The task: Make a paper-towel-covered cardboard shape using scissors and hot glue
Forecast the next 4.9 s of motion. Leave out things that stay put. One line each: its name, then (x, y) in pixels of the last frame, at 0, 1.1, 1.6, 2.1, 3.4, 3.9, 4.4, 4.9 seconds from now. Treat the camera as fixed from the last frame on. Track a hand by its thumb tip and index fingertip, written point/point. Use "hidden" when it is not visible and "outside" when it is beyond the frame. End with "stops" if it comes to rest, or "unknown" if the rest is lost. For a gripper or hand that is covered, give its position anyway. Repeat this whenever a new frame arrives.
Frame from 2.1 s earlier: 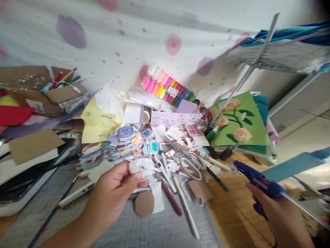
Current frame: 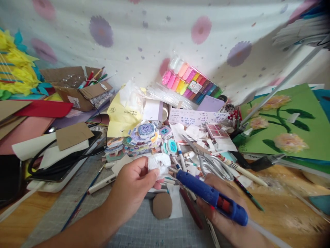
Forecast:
blue hot glue gun: (211, 196) outside (316, 203) (317, 212) stops
round paper-towel-covered cardboard piece: (159, 164) hidden hidden (160, 165) (168, 180) (170, 181) (171, 180) (176, 171)
right hand: (198, 196)/(201, 201) (308, 204)/(301, 211) (294, 197)/(297, 208) (303, 242)/outside (179, 182)/(182, 183) (185, 177)/(184, 175) (179, 183)/(186, 173) (184, 175)/(187, 166)

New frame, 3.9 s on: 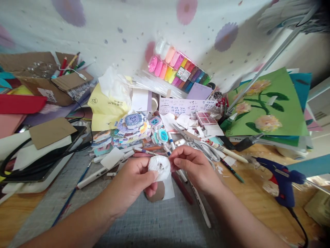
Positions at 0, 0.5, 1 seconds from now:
round paper-towel-covered cardboard piece: (159, 167) (160, 166) (165, 157)
left hand: (159, 174)/(159, 180) (156, 160)/(162, 169) (162, 165)/(160, 170)
right hand: (173, 161)/(172, 160) (168, 168)/(175, 158) (172, 160)/(175, 151)

